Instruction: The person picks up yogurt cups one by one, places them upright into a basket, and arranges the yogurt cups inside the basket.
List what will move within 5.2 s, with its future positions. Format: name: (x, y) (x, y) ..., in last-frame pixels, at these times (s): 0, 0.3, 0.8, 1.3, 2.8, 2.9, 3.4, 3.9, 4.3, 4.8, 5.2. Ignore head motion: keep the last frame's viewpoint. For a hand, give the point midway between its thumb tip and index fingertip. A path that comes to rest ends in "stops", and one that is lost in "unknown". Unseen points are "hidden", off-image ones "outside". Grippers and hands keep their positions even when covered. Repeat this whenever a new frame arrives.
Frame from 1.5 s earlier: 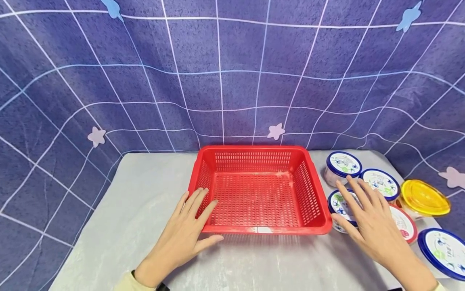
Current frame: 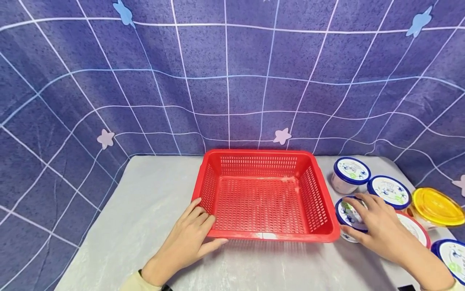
blue-lidded blueberry yogurt cup: (350, 217) (350, 217) (351, 217) (357, 210) (355, 180) (354, 179) (344, 171) (328, 171) (318, 172) (309, 172) (305, 173)
right hand: (336, 214) (336, 215) (340, 214) (346, 204) (346, 177) (345, 176) (334, 169) (318, 169) (307, 171) (299, 170) (294, 170)

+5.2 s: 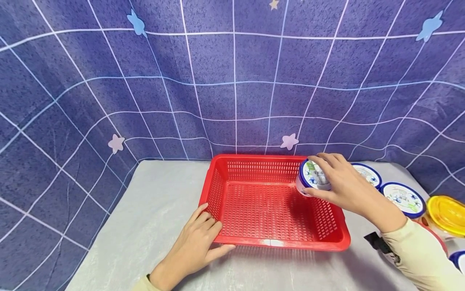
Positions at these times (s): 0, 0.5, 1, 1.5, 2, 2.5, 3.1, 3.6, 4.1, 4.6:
blue-lidded blueberry yogurt cup: (313, 178) (306, 180) (303, 180) (300, 180) (298, 182) stops
right hand: (302, 175) (296, 178) (292, 177) (289, 176) (287, 177) (285, 179) (290, 183) (298, 187) (315, 190) (334, 197)

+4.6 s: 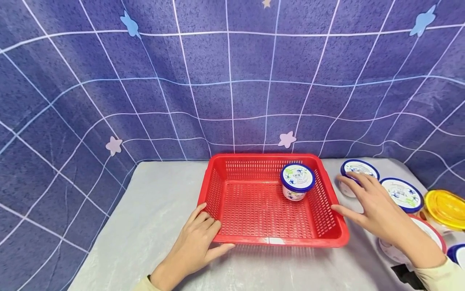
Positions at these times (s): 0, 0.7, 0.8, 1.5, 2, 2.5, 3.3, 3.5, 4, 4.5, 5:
red-lidded strawberry yogurt cup: (415, 238) (415, 238) (415, 238) (415, 238) (402, 240) (403, 240) (397, 238) (394, 236) (391, 236) (388, 235) (387, 236)
right hand: (331, 194) (352, 207) (354, 208) (384, 228) (390, 233) (391, 231) (384, 236) (382, 234) (380, 225) (375, 223) (365, 221)

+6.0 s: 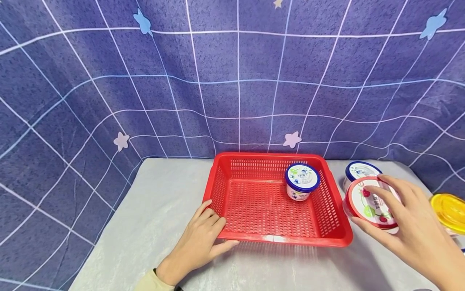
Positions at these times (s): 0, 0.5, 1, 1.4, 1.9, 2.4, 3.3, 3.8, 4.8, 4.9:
red-lidded strawberry yogurt cup: (371, 204) (349, 201) (330, 203) (323, 207) (315, 209) (313, 211) (311, 213) stops
right hand: (354, 209) (332, 207) (315, 208) (307, 210) (301, 213) (299, 212) (298, 213) (299, 215) (321, 222) (323, 223)

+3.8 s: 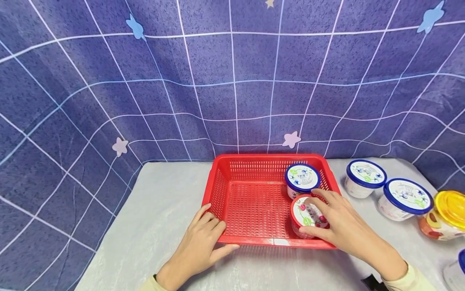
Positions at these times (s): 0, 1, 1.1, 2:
right hand: (299, 217) (321, 223) (323, 225) (358, 228)

